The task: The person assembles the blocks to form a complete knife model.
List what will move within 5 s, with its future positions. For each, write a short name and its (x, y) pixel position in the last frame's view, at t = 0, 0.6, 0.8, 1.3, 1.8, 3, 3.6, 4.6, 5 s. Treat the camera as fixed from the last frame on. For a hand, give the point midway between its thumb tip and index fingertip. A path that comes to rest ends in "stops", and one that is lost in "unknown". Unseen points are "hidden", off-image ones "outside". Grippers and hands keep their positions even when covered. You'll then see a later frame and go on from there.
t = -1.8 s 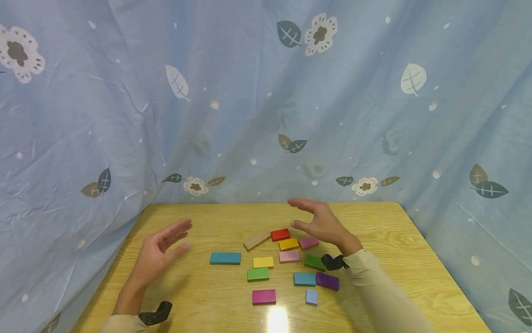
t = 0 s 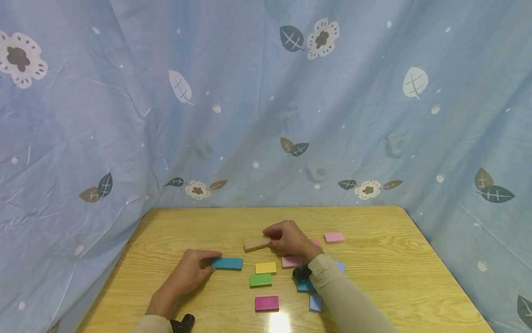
long teal block: (227, 264) (203, 261) (201, 263) (209, 264) (221, 263) (230, 264) stops
long natural wood block: (258, 243) (248, 247) (245, 252) (248, 259) (258, 261) stops
left hand: (219, 264) (191, 262) (191, 266) (199, 266) (212, 265) (223, 265) stops
right hand: (267, 240) (259, 244) (256, 251) (259, 260) (270, 261) (271, 263) (270, 264) (291, 261) (308, 265)

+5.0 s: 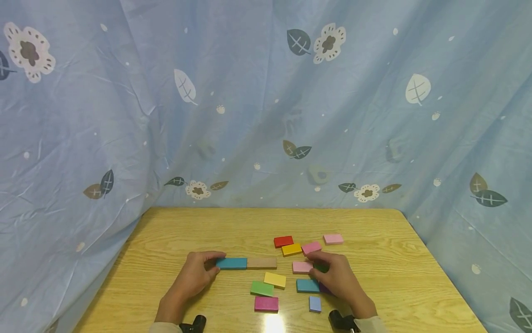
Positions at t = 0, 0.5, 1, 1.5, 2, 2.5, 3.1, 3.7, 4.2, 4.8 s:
light pink block: (303, 267) (303, 268) (300, 268) (294, 264) (290, 264) stops
green block: (324, 270) (324, 270) (324, 270) (324, 270) (324, 270) (324, 270) (324, 270) (324, 270) (324, 270) (339, 275)
right hand: (309, 266) (311, 268) (305, 268) (298, 266) (294, 266) (294, 267) (292, 267) (299, 264) (321, 269) (341, 273)

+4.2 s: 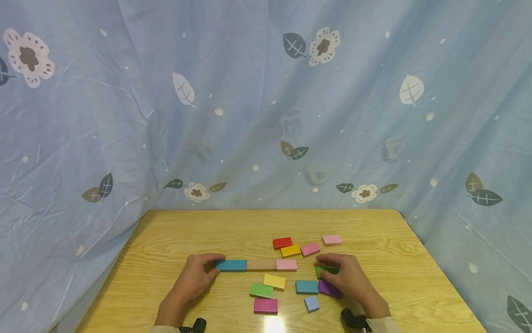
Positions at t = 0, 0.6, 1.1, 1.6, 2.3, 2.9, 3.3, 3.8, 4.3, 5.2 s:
green block: (325, 272) (336, 274) (336, 274) (328, 264) (310, 265) stops
right hand: (319, 269) (340, 273) (340, 276) (334, 264) (314, 267) (311, 266) (309, 265) (309, 266) (318, 252) (315, 247)

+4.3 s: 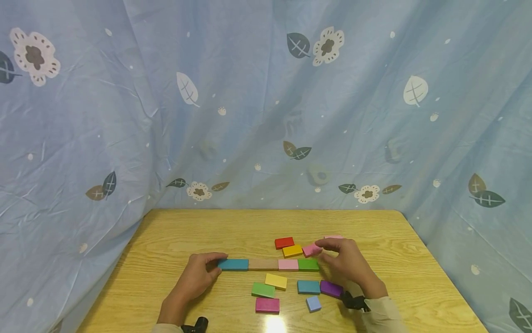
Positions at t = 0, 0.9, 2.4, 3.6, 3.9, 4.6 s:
bright pink block: (312, 250) (312, 249) (337, 252) (329, 265) stops
right hand: (319, 253) (317, 247) (345, 254) (335, 266) stops

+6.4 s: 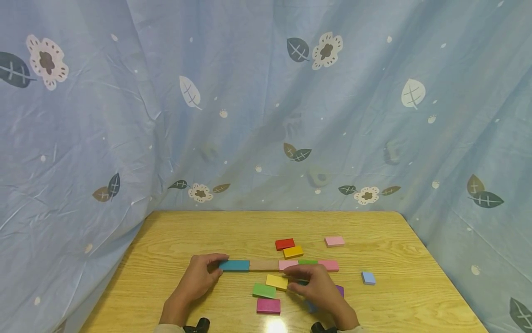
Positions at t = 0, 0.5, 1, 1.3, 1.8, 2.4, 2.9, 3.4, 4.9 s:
yellow block: (277, 282) (277, 282) (277, 281) (277, 285) (293, 277) stops
right hand: (286, 282) (282, 286) (284, 285) (284, 286) (299, 277) (303, 282) (300, 281) (293, 282) (323, 278)

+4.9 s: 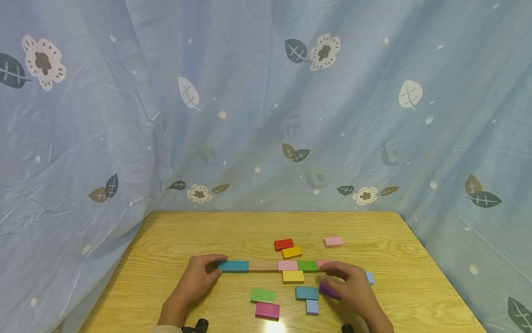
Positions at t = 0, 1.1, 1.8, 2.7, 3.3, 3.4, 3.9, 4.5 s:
purple block: (329, 290) (331, 290) (313, 279) (271, 276) stops
right hand: (322, 277) (337, 294) (319, 279) (277, 276) (276, 278) (276, 278) (275, 280) (287, 275)

